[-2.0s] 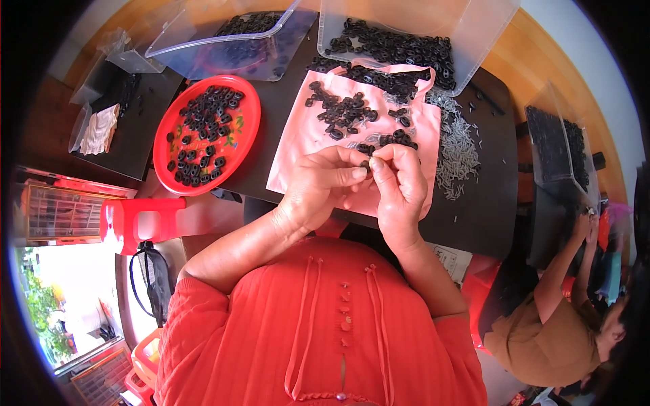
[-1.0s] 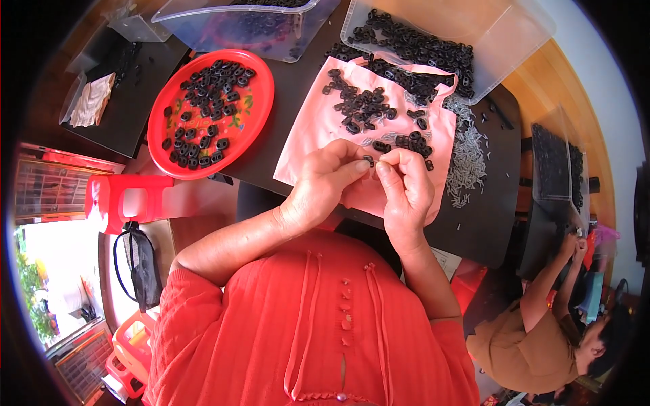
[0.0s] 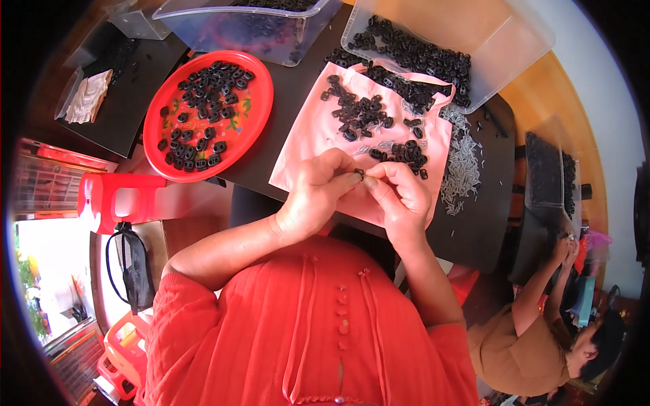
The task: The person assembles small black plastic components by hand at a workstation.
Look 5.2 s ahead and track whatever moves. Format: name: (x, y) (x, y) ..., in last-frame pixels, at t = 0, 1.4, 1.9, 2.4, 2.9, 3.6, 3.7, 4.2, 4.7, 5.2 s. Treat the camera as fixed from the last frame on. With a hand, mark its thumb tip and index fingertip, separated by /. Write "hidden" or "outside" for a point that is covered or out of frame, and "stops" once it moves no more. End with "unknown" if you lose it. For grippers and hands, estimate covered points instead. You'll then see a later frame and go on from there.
small black plastic insert: (360, 174) (350, 127) (348, 129) (351, 129) (356, 127) (359, 127) (361, 128) (358, 136) (356, 141) (352, 165)
left hand: (352, 176)/(352, 174) (343, 128)/(350, 137) (337, 128)/(348, 137) (340, 127)/(352, 139) (347, 127)/(355, 134) (352, 124)/(372, 128) (352, 127)/(373, 131) (349, 136)/(362, 136) (345, 144)/(352, 147) (347, 169)/(350, 167)
right hand: (370, 178)/(376, 175) (336, 180)/(343, 174) (334, 182)/(337, 175) (327, 189)/(331, 180) (351, 170)/(345, 161) (345, 170)/(352, 165) (341, 171)/(349, 166) (337, 176)/(345, 171) (338, 177)/(342, 174) (369, 167)/(374, 165)

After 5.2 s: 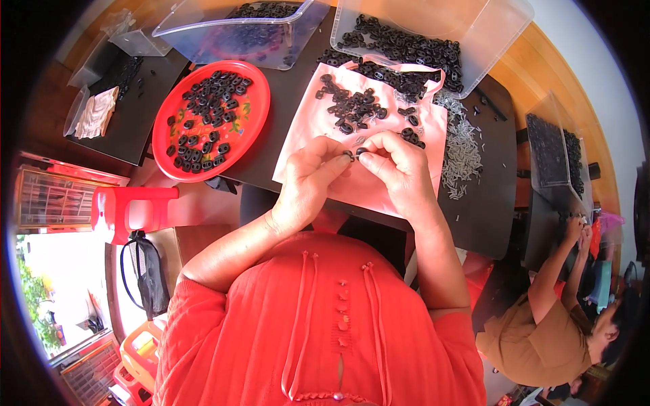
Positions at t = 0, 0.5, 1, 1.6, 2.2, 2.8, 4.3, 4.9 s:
small black plastic insert: (348, 155) (340, 144) (344, 130) (349, 148) (345, 146) (353, 148) (359, 152) hidden
black oval plastic shell: (362, 152) (354, 165) hidden hidden (369, 143) (367, 144) (364, 149) (362, 161)
left hand: (344, 159)/(347, 158) (334, 146)/(338, 150) (334, 133)/(344, 142) (344, 152)/(347, 155) (341, 148)/(342, 153) (350, 151)/(351, 156) (355, 157)/(355, 147) (364, 180)/(366, 153)
right hand: (364, 156)/(369, 153) (358, 168)/(359, 166) (329, 183)/(333, 177) (360, 148)/(364, 146) (378, 144)/(375, 136) (373, 146)/(369, 136) (373, 147)/(371, 139) (374, 153)/(373, 141)

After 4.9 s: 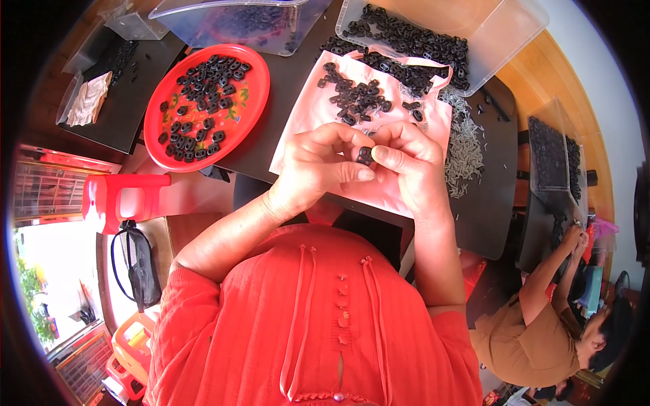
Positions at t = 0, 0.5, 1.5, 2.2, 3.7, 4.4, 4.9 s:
black oval plastic shell: (366, 155) (365, 158) (313, 142) hidden hidden hidden hidden
left hand: (367, 176)/(370, 147) (366, 179)/(370, 150) (310, 148)/(308, 126) (335, 145)/(340, 139) (356, 143)/(355, 141) (366, 115)/(363, 111) (372, 139)/(370, 141)
right hand: (379, 148)/(378, 135) (376, 153)/(372, 156) (386, 159)/(375, 165) (422, 149)/(418, 154) (388, 151)/(393, 153) (408, 146)/(407, 148) (384, 138)/(386, 139)

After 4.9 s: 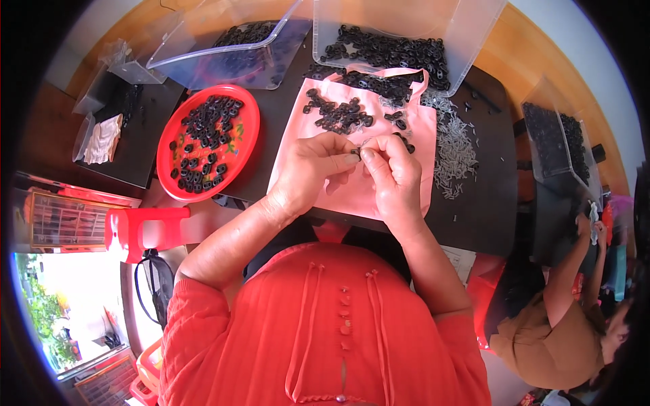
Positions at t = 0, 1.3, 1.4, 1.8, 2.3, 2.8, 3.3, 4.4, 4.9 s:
small black plastic insert: (357, 152) (344, 162) (349, 161) (352, 165) (349, 172) (349, 180) (337, 162) (341, 156) (342, 161)
black oval plastic shell: (361, 150) (361, 150) (361, 150) (361, 150) (361, 150) (361, 150) (359, 150) (350, 150) (346, 160)
left hand: (353, 154)/(354, 156) (341, 165)/(344, 158) (341, 158)/(345, 151) (343, 160)/(347, 167) (345, 173)/(346, 176) (344, 183)/(345, 181) (334, 162)/(336, 166) (335, 158)/(338, 162) (341, 167)/(342, 156)
right hand: (365, 152)/(367, 152) (352, 167)/(357, 165) (358, 164)/(362, 162) (365, 164)/(366, 161) (362, 170)/(363, 169) (356, 185)/(361, 185) (375, 148)/(371, 143) (355, 152)/(353, 154) (352, 160)/(354, 165)

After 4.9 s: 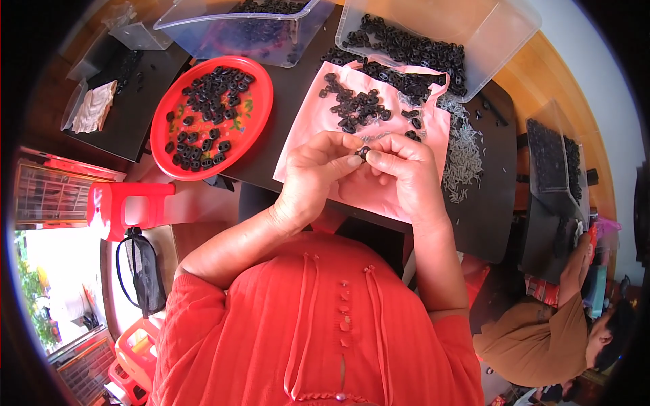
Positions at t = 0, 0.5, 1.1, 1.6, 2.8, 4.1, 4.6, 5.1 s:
black oval plastic shell: (365, 152) (367, 171) (367, 184) (304, 145) hidden hidden hidden hidden
small black plastic insert: hidden hidden hidden hidden hidden (342, 148) (346, 155) (365, 164)
left hand: (358, 159)/(360, 148) (370, 190)/(371, 162) (372, 202)/(372, 180) (308, 155)/(303, 133) (380, 171)/(381, 167) (323, 152)/(330, 145) (343, 158)/(339, 152) (359, 166)/(360, 168)
right hand: (370, 153)/(371, 158) (378, 166)/(371, 165) (374, 178)/(370, 184) (386, 162)/(380, 169) (407, 178)/(410, 175) (393, 174)/(396, 170) (391, 176)/(394, 172) (374, 168)/(377, 166)

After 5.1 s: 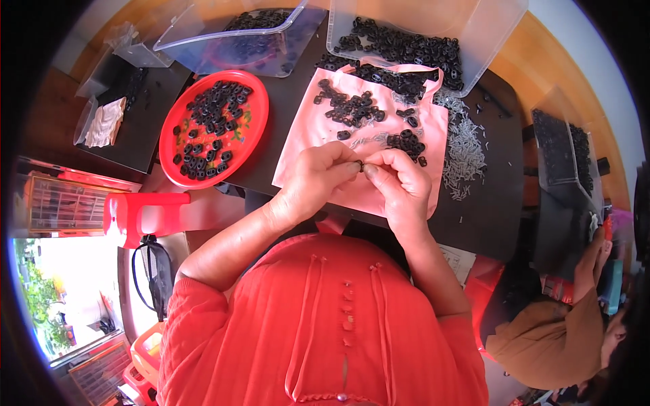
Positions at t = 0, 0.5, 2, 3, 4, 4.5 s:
small black plastic insert: (360, 165) (357, 163) (363, 164) (330, 162) (333, 131) hidden
black oval plastic shell: (343, 135) (343, 135) (343, 135) (342, 135) (356, 148) (369, 138)
left hand: (355, 168)/(356, 170) (353, 161)/(357, 163) (359, 166)/(360, 168) (327, 163)/(330, 166) (328, 133)/(332, 134) (347, 143)/(347, 139)
right hand: (370, 169)/(372, 167) (367, 171)/(368, 169) (375, 166)/(377, 164) (360, 138)/(354, 132) (364, 147)/(360, 147) (379, 136)/(372, 136)

